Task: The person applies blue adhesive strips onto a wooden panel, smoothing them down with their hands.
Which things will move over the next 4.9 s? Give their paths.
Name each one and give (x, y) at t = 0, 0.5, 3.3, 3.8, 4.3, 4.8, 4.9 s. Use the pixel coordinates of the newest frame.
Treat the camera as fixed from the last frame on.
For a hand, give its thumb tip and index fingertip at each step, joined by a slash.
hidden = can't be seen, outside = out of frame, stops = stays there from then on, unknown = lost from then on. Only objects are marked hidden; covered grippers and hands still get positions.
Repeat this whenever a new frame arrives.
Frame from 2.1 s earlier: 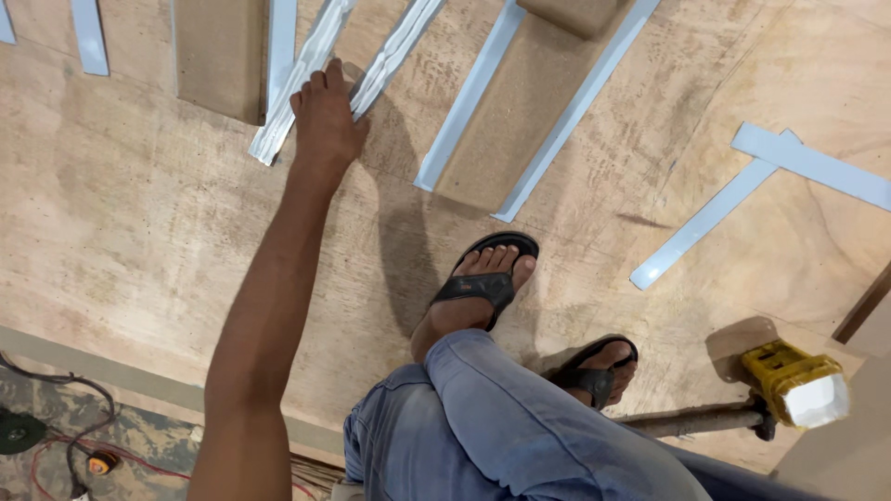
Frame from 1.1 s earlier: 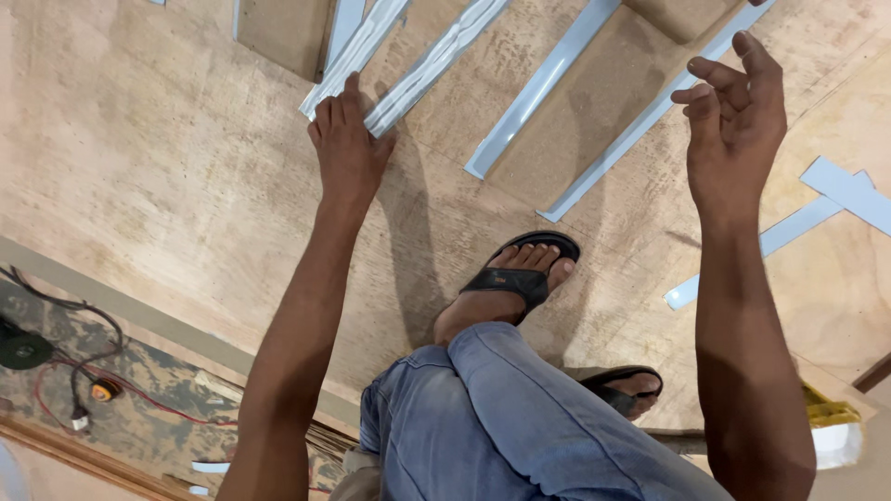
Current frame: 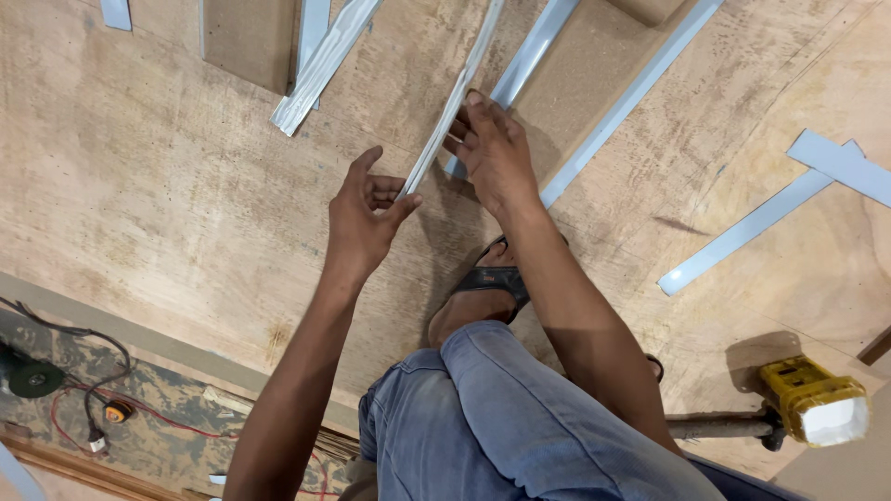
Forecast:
blue strip with white glue on its back: (459, 90) (512, 84) outside outside outside outside outside
left hand: (418, 198)/(378, 149) (440, 207)/(403, 142) outside outside (599, 51)/outside outside outside
right hand: (473, 98)/(461, 94) (491, 110)/(506, 73) outside outside/(770, 8) (618, 90)/(681, 57) (581, 131)/(606, 92) (554, 139)/(583, 86)

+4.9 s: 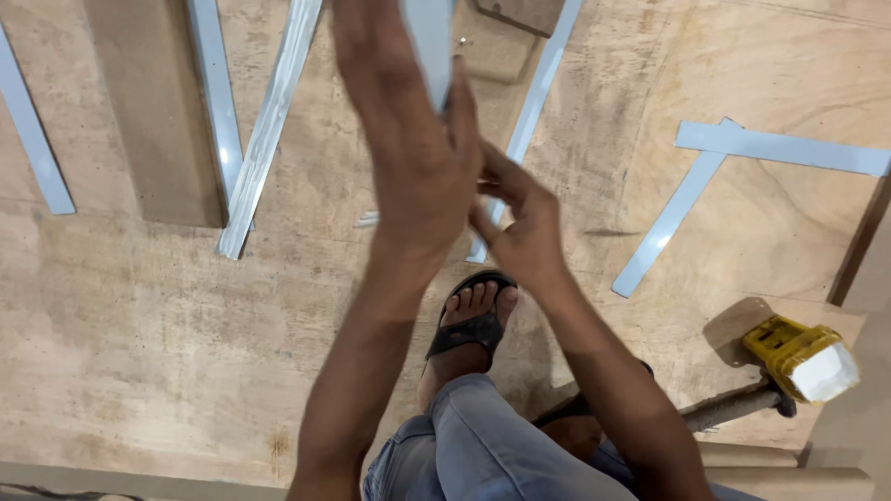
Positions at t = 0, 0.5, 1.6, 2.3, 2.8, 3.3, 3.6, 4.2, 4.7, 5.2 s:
blue strip with white glue on its back: (429, 39) (393, 235) (505, 141) (451, 105) (456, 76) (470, 60) stops
blue strip with white glue on its back: (269, 122) (269, 122) (269, 122) (269, 122) (269, 122) (269, 122) (269, 122) (222, 154) (339, 168) (319, 172)
left hand: (448, 77)/(391, 37) (547, 80)/outside (512, 230)/(451, 176) (489, 99)/(466, 77) (500, 85)/(469, 62) (288, 187)/(246, 162) (238, 233)/(172, 208) (259, 241)/(240, 227) (361, 286)/(366, 275) (362, 287)/(381, 279)
right hand: (465, 205)/(479, 151) (445, 203)/(459, 161) (569, 70)/(539, 70) unknown

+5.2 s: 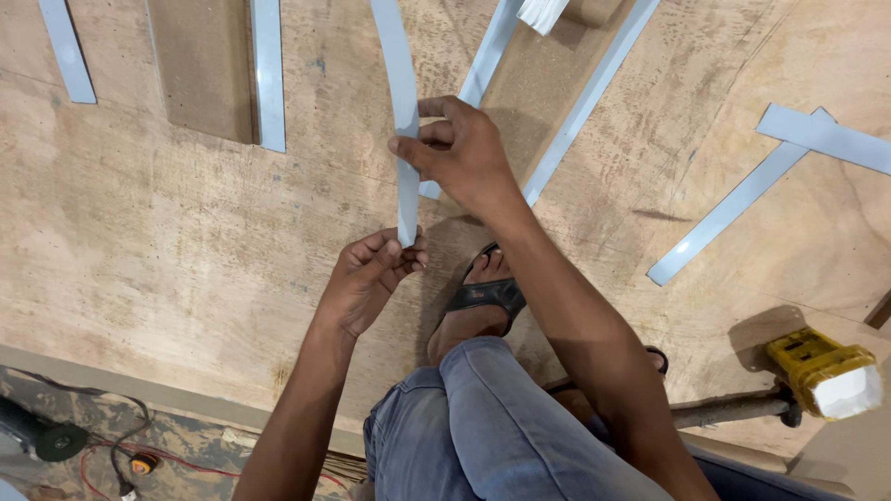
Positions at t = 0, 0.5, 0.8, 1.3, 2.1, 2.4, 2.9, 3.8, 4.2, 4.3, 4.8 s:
blue strip with white glue on its back: (402, 90) (433, 66) outside outside outside outside outside outside outside outside outside
left hand: (397, 242)/(417, 235) (431, 246)/(439, 215) (531, 204)/(533, 155) (722, 98)/(741, 76) (706, 56)/(759, 14) (714, 41)/outside (774, 7)/outside (780, 13)/outside (774, 19)/outside (774, 20)/outside (776, 26)/outside
right hand: (398, 144)/(417, 112) (409, 145)/(435, 79) (640, 133)/(711, 50) (802, 173)/(850, 151) outside (871, 128)/outside (693, 185)/(734, 174) (687, 154)/(733, 136) (678, 151)/(724, 135) stops

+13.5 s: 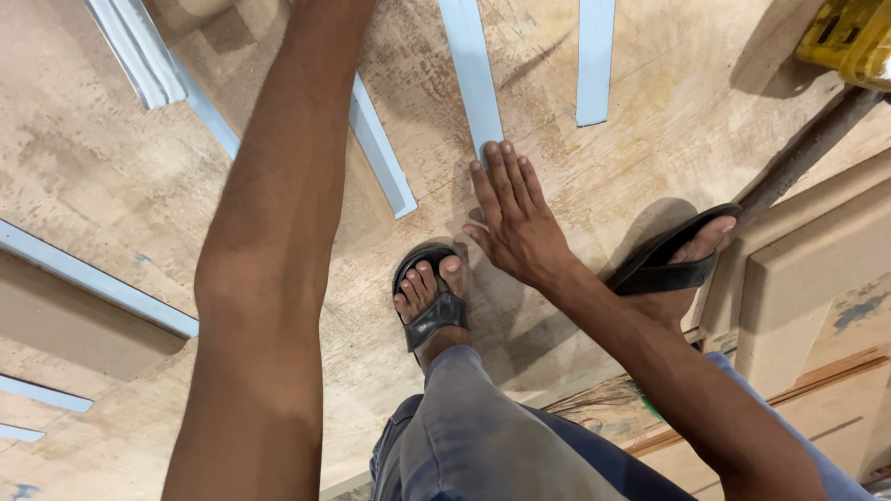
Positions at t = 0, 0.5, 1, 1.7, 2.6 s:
right hand: (464, 226)/(479, 161) (475, 236)/(485, 178) (543, 153)/(536, 111) (440, 150)/(440, 85) outside

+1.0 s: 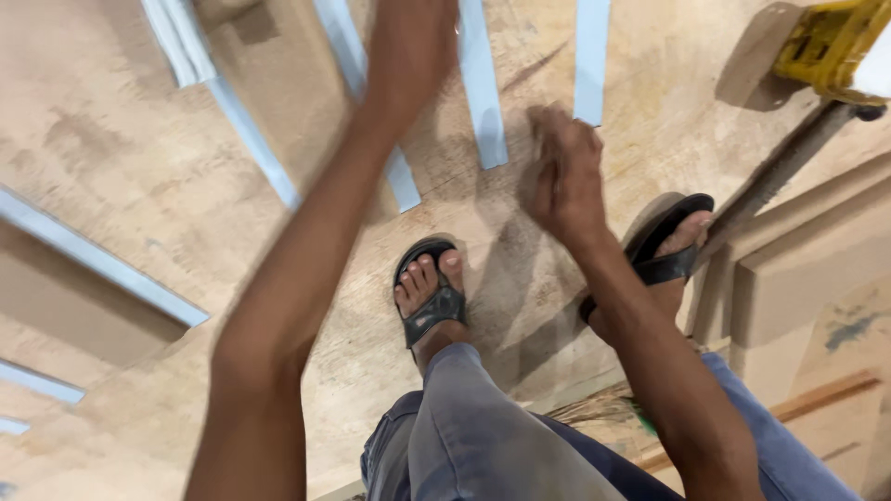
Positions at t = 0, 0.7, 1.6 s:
left hand: (455, 41)/outside (490, 199)/(478, 157) (488, 181)/(486, 129)
right hand: (549, 151)/(549, 108) (455, 141)/(459, 80) outside

